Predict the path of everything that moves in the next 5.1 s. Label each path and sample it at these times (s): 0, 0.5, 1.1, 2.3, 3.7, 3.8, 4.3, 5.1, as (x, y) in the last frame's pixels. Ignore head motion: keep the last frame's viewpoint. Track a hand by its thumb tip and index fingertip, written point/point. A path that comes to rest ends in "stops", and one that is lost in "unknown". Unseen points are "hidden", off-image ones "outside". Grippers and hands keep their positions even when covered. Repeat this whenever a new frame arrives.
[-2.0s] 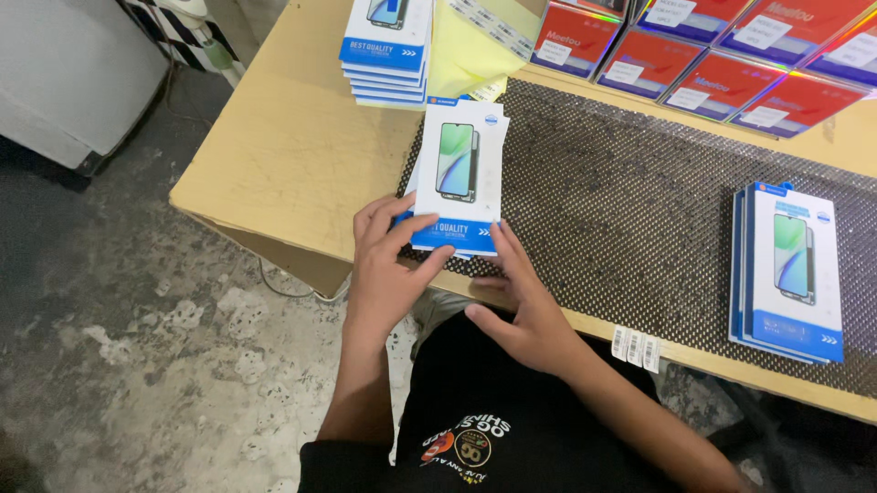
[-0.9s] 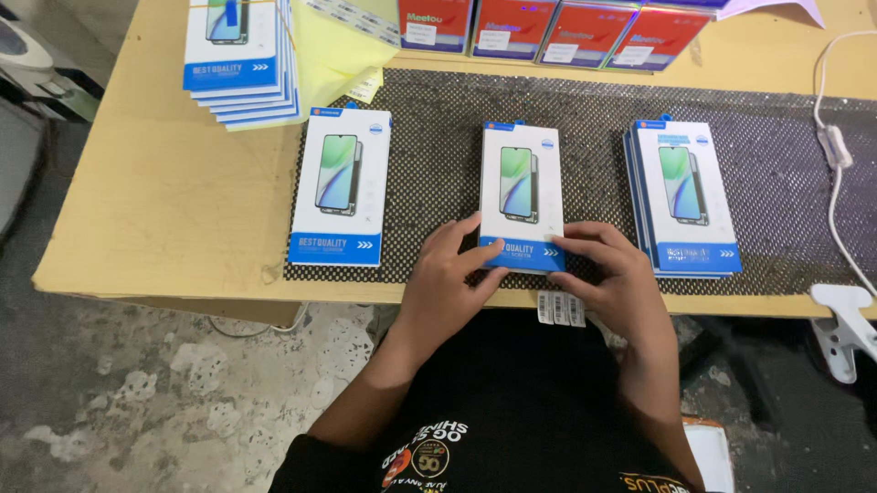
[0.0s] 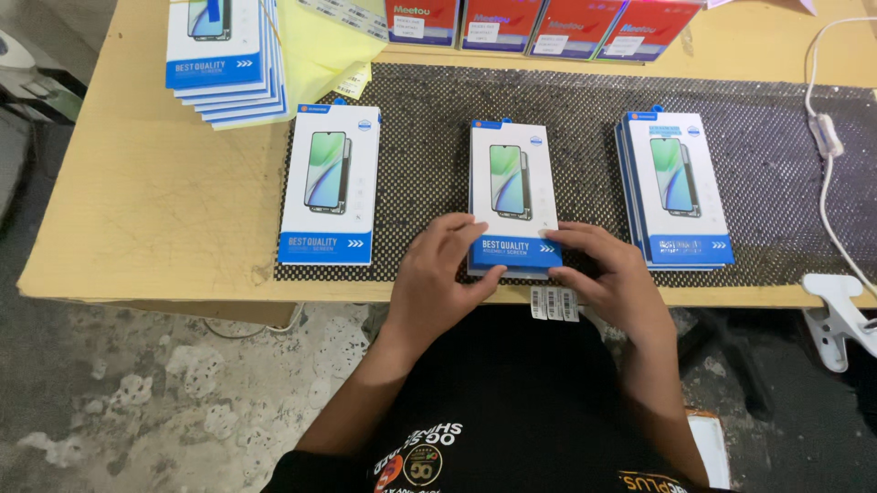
white and blue phone screen box: (514, 199) (511, 197) (520, 179) (535, 191) (535, 191) (535, 191) (535, 191) (543, 170)
black insert card: hidden (513, 200) (513, 200) (469, 174) (462, 198) (472, 182) stops
white alcohol swab packet: hidden hidden hidden (514, 202) (491, 176) (481, 186) (488, 187) (488, 187)
left hand: (501, 268)/(490, 239) (503, 279)/(506, 242) (500, 275)/(502, 268) (455, 231)/(461, 208) (472, 247)/(470, 215) (475, 249)/(462, 193) (501, 259)/(480, 205) (492, 275)/(509, 225)
right hand: (548, 272)/(548, 236) (593, 172)/(622, 114) (526, 168)/(535, 104) (530, 152)/(552, 107) (499, 170)/(501, 161) (497, 176)/(493, 159) (546, 166)/(549, 148) (523, 163)/(523, 147)

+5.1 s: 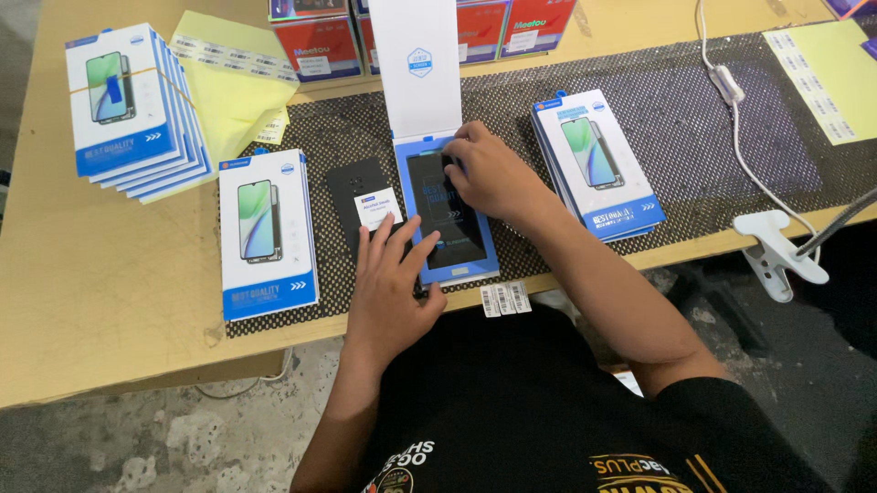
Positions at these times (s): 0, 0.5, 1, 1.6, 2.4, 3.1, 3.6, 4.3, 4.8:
left hand: (433, 286)/(438, 235) (452, 276)/(433, 233) (452, 276)/(432, 232) (452, 283)/(433, 234) (453, 281)/(403, 208) (453, 282)/(407, 212) (461, 278)/(454, 238) (444, 267)/(444, 247) (438, 265)/(442, 251)
right hand: (447, 171)/(444, 155) (435, 168)/(445, 150) (446, 149)/(450, 145) (455, 142)/(449, 145) (433, 154)/(429, 147) (458, 119)/(443, 135) (451, 136)/(442, 133) (473, 129)/(481, 126) (490, 190)/(492, 185)

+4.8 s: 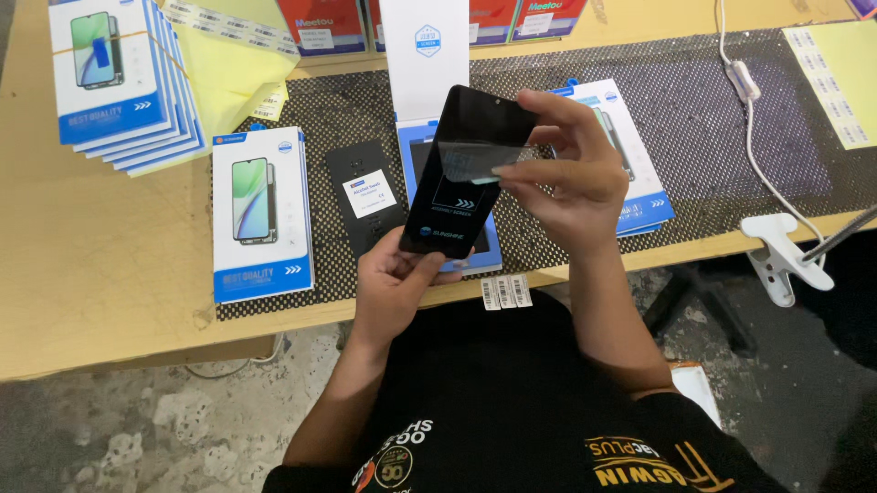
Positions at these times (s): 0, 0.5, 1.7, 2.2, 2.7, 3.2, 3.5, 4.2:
clear printed protective film: (462, 188) (484, 205) (462, 245) (462, 247) stops
left hand: (442, 251)/(446, 237) (413, 244)/(407, 210) (383, 221)/(380, 192) (384, 226)/(381, 197) stops
right hand: (501, 174)/(505, 169) (545, 226)/(546, 219) (551, 264)/(544, 258) (551, 268)/(545, 261) (552, 269)/(545, 263) (552, 268)/(546, 262) (553, 271)/(547, 265) (552, 275)/(548, 269)

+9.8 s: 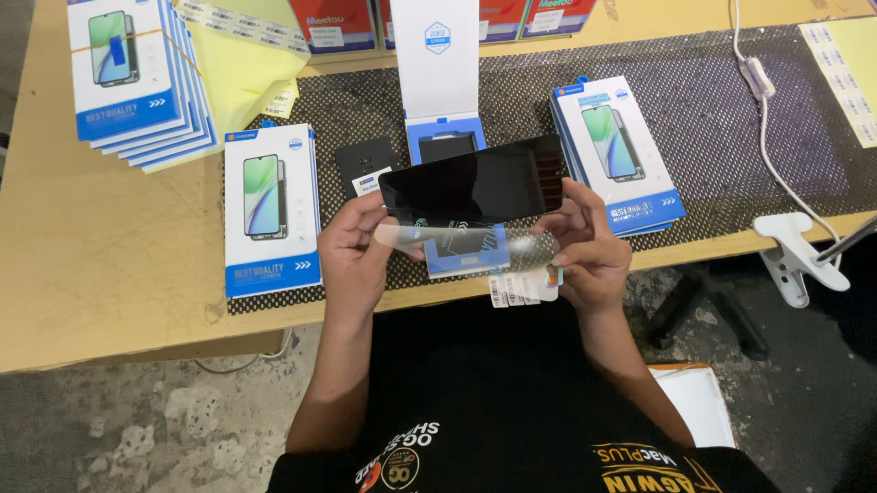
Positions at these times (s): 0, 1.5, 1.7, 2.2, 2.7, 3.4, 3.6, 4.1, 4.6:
black phone screen: (471, 183) (476, 214) (478, 220) (474, 231) (473, 232) (472, 235) (471, 236) (466, 239) (463, 238)
clear printed protective film: (470, 245) (478, 218) (480, 222) (477, 232) (475, 233) (475, 237) (473, 237) (469, 240) (466, 239)
left hand: (391, 220)/(393, 195) (400, 238)/(404, 196) (401, 244)/(410, 198) (395, 223)/(409, 202) (398, 218)/(409, 203) (397, 216)/(408, 198) (397, 216)/(408, 197) (393, 216)/(402, 194) (389, 218)/(397, 197)
right hand: (557, 273)/(554, 263) (565, 233)/(580, 213) (565, 230)/(576, 214) (559, 233)/(564, 218) (559, 237)/(562, 219) (555, 249)/(560, 239) (553, 253)/(558, 244) (551, 254)/(555, 247) (547, 250)/(552, 248)

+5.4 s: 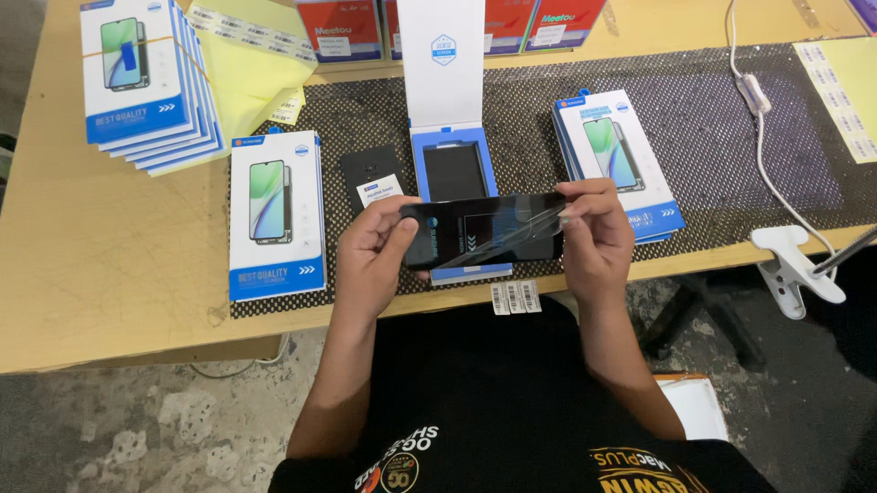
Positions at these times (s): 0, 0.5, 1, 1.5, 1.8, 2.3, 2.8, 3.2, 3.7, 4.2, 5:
black phone screen: (482, 231) (489, 234) (489, 228) (489, 229) (491, 228) (488, 223) (488, 221) (486, 222) (489, 213) (479, 198) (478, 197)
clear printed protective film: (485, 231) (492, 233) (494, 229) (494, 234) (497, 233) (494, 230) (493, 225) (491, 224) (493, 214) (482, 198) (479, 197)
left hand: (408, 222)/(418, 202) (419, 227)/(428, 206) (415, 223)/(422, 202) (417, 225)/(423, 202) (427, 229)/(426, 199) (429, 227)/(421, 192) (430, 231)/(420, 190) (423, 231)/(420, 189) (427, 240)/(416, 185) (426, 242)/(407, 184) (421, 240)/(409, 189)
right hand: (568, 213)/(569, 218) (578, 202)/(580, 210) (588, 208)/(587, 218) (587, 225)/(584, 231) (590, 227)/(588, 231) (587, 228)/(586, 232) (586, 209)/(585, 218) (584, 201)/(583, 209) (588, 179)/(586, 190) (590, 235)/(593, 229) (510, 279)/(518, 183)

